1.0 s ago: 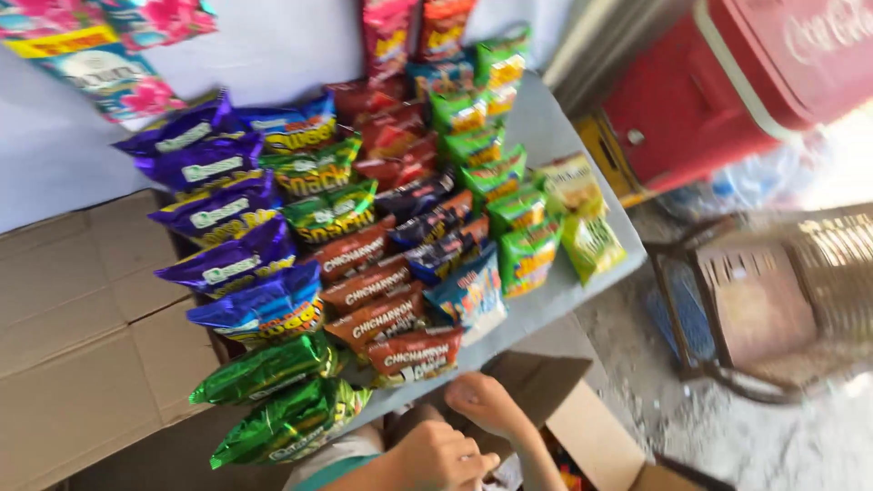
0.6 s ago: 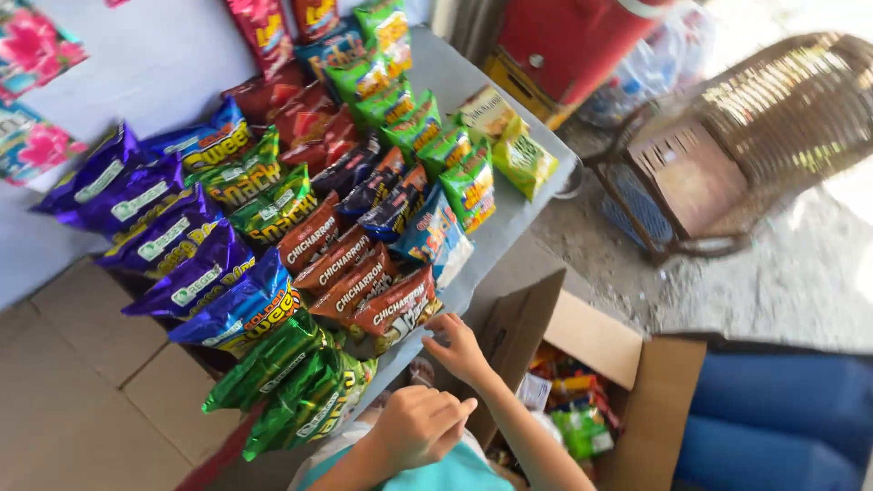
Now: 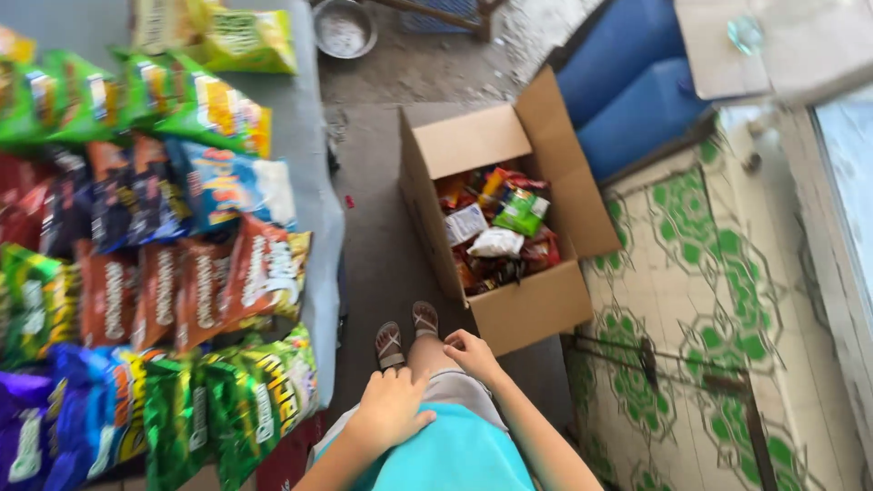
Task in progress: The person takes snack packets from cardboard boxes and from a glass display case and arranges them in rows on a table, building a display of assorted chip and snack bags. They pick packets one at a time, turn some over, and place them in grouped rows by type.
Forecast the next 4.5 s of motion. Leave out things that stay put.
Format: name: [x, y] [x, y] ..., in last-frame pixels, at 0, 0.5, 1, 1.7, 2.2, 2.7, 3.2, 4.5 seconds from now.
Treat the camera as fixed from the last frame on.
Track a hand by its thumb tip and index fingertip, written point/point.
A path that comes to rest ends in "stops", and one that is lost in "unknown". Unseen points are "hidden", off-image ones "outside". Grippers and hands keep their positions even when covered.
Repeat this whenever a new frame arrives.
green Super Crunch corn chips bag: hidden outside outside outside [832, 344] [816, 346] [778, 320] [274, 307]
green Super Crunch corn chips bag: hidden hidden outside outside outside outside outside [367, 145]
left hand: [430, 418]/[425, 372] [519, 335]/[527, 294] [653, 352]/[678, 321] outside [867, 362]/[856, 327] [831, 350]/[818, 317] [783, 326]/[767, 295] [206, 333]/[238, 295]
right hand: [445, 348]/[448, 340] [563, 322]/[573, 310] outside outside [828, 373]/[823, 366] outside outside [366, 132]/[334, 150]

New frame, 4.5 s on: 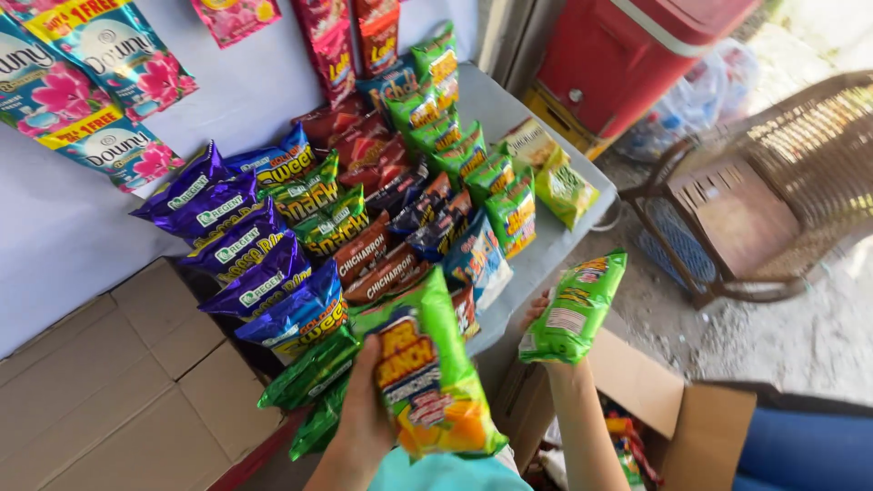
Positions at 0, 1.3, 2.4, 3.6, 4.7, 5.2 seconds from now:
green Super Crunch corn chips bag: [426, 371] [427, 326] [475, 104] stops
green Super Crunch corn chips bag: [576, 308] [441, 105] [450, 77] stops
cream Oishi Cracklings bag: [529, 145] [529, 145] [529, 145] [498, 123] [491, 132] [491, 132]
yellow-green onion rings bag: [565, 191] [565, 191] [565, 191] [565, 191] [544, 189] [500, 169]
left hand: [372, 341]/[408, 332] [398, 347]/[417, 335] [522, 251]/[512, 240] [534, 238]/[525, 226] [531, 244]/[522, 232] [530, 249]/[520, 238]
right hand: [584, 300]/[549, 289] [444, 88]/[438, 77] [475, 135]/[472, 117] [500, 143]/[500, 136] [556, 175]/[550, 183] [513, 139]/[515, 138]

